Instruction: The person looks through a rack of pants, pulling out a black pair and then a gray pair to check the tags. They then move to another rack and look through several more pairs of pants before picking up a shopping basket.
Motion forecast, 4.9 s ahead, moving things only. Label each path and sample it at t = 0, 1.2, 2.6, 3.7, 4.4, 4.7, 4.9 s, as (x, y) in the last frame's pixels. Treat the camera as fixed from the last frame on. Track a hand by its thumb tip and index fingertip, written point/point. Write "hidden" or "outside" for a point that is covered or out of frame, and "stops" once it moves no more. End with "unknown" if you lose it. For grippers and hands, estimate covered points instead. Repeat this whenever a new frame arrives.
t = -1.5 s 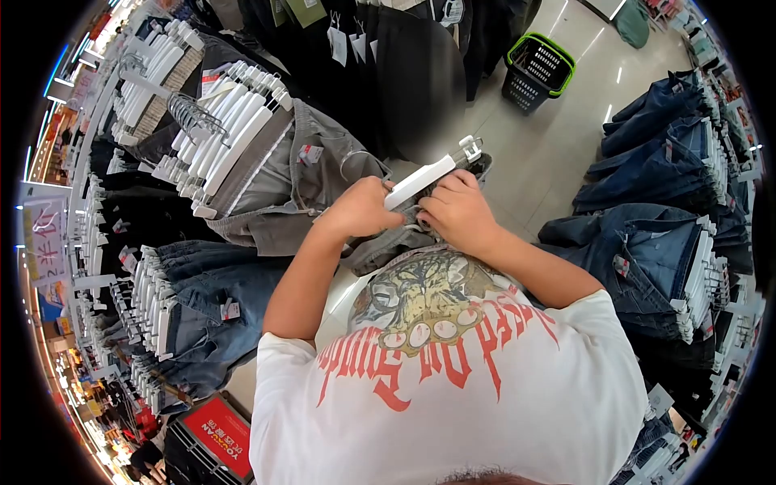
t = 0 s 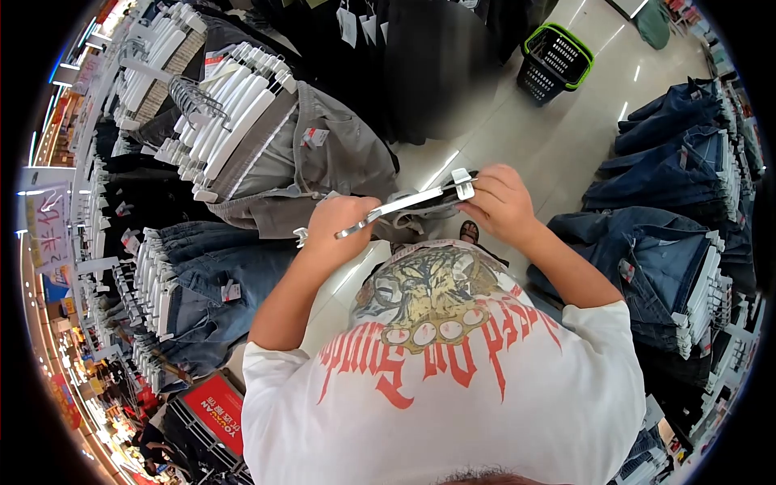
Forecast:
gray sweatpants on a white clip hanger: (406, 218) (355, 208) (320, 171) (273, 182) (290, 178) (296, 172) (301, 169)
left hand: (374, 220)/(373, 215) (292, 209)/(300, 189) (255, 160)/(239, 145) (247, 156)/(243, 146) (252, 156)/(239, 145) stops
right hand: (465, 209)/(470, 191) (451, 234)/(434, 221) (444, 207)/(448, 202) (197, 99)/(198, 96) (202, 100)/(199, 92) (308, 84)/(312, 59) (314, 107)/(316, 103)

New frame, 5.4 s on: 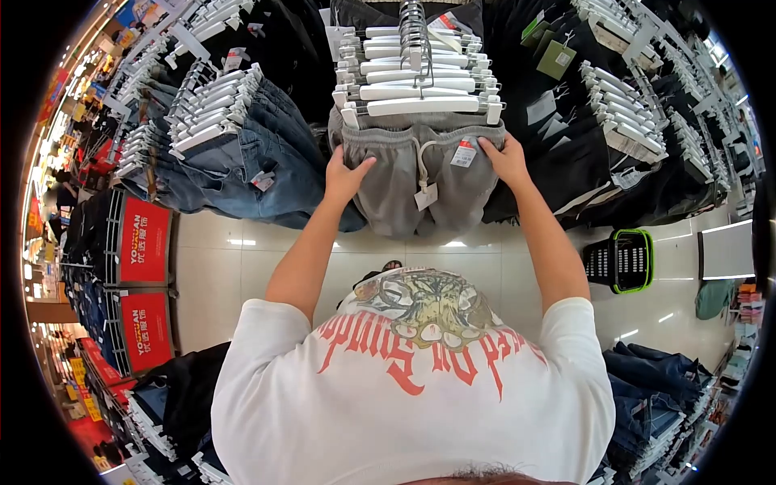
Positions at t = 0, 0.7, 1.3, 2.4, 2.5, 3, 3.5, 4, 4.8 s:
left hand: (371, 158)/(354, 144) (361, 163)/(360, 161) (360, 163)/(358, 164) (359, 163)/(358, 163) (360, 164)/(357, 164) (361, 182)/(359, 173) (349, 185)/(342, 171) (354, 165)/(344, 150) (316, 302)/(309, 304)
right hand: (483, 138)/(483, 134) (441, 199)/(451, 195) (418, 220)/(415, 205) (469, 163)/(468, 162) (471, 164)/(475, 160) (487, 193)/(491, 189) (498, 196)/(501, 181) (489, 66)/(488, 62) (467, 27)/(464, 27)

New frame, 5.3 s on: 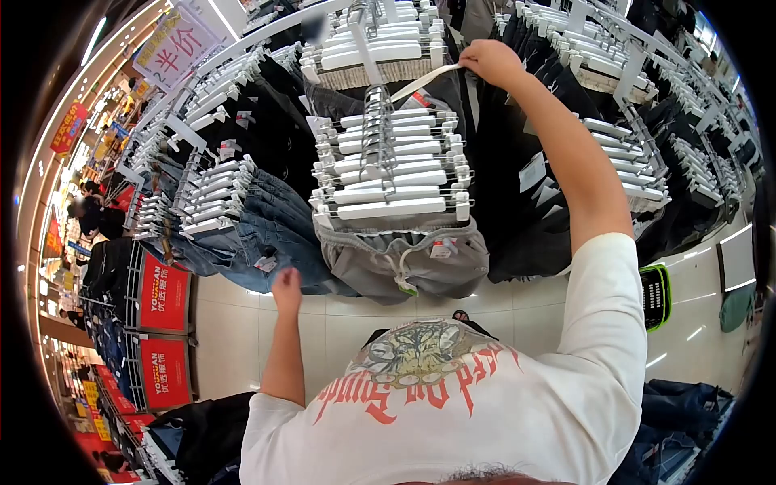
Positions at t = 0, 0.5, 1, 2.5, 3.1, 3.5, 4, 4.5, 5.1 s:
left hand: (295, 271)/(294, 271) (358, 115)/(360, 110) (374, 107)/(375, 106) (406, 93)/(423, 83) (407, 98)/(425, 86) (414, 106)/(414, 111) (375, 118)/(378, 114) (338, 133)/(340, 132) (338, 143)/(339, 143)
right hand: (461, 62)/(463, 59) (468, 80)/(472, 81) (451, 105)/(449, 105) (445, 115)/(455, 110) (448, 90)/(448, 95) (454, 120)/(455, 120) (456, 137)/(448, 130) (452, 111)/(460, 114) (407, 103)/(403, 97)

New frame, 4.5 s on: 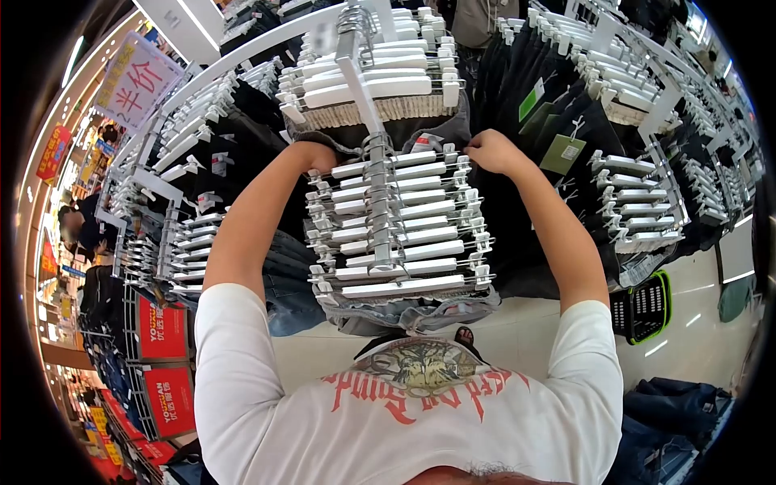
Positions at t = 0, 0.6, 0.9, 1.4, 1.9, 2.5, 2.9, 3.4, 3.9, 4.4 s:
left hand: (329, 174)/(332, 171) (330, 183)/(331, 180) (326, 207)/(326, 210) (318, 212)/(313, 209) (310, 172)/(296, 162) (318, 183)/(314, 186) (321, 213)/(320, 211) (214, 185)/(184, 206) (237, 172)/(220, 186) (185, 248)/(172, 228)
right hand: (464, 152)/(471, 152) (412, 147)/(407, 138) (412, 129)/(419, 128) (416, 143)/(421, 129) (413, 148)/(419, 132) (415, 145)/(417, 132) (412, 149)/(408, 132) (498, 206)/(498, 189) (516, 234)/(517, 219) (267, 305)/(245, 273)

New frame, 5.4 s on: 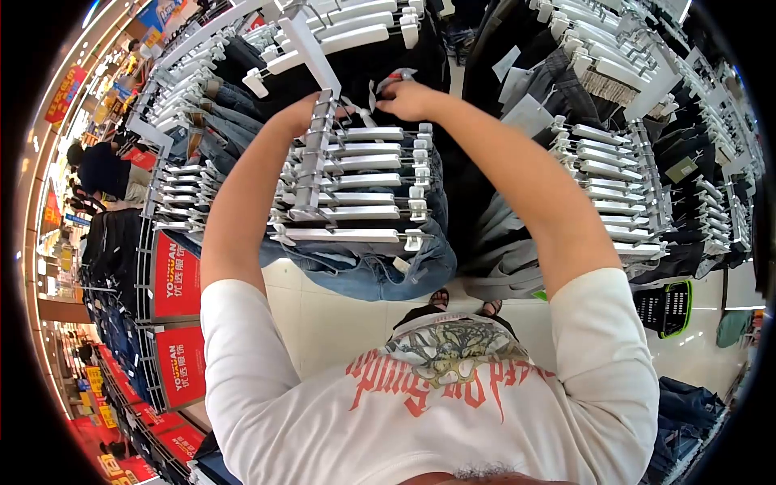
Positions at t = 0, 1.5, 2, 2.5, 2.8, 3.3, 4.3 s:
left hand: (350, 112)/(344, 107) (346, 116)/(348, 114) (342, 113)/(344, 118) (245, 261)/(240, 239) (544, 341)/(545, 335) (529, 328)/(520, 326) (661, 219)/(660, 217)
right hand: (376, 106)/(382, 101) (386, 135)/(385, 129) (417, 117)/(425, 136) (523, 326)/(518, 322) (540, 372)/(537, 369) (553, 407)/(554, 408) (621, 365)/(618, 369)

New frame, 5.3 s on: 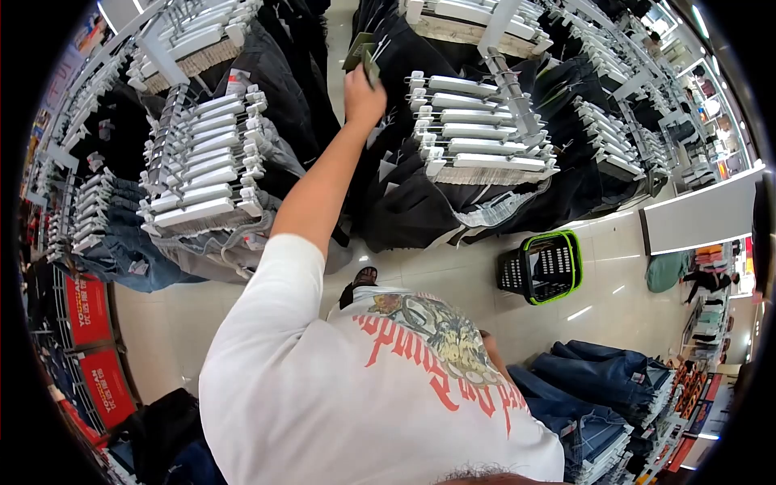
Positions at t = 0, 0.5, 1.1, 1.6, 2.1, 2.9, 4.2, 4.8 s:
left hand: (378, 78)/(361, 64) (355, 94)/(351, 91) (360, 86)/(358, 83) (356, 103)/(355, 103) (367, 212)/(357, 210) (424, 272)/(422, 273) (468, 318)/(463, 321) (476, 368)/(470, 372)
right hand: (473, 331)/(473, 334) (464, 343)/(464, 347) (454, 340)/(451, 345) (461, 351)/(459, 355) (477, 369)/(472, 371) (532, 334)/(520, 339) (605, 193)/(599, 197) (561, 314)/(565, 315)

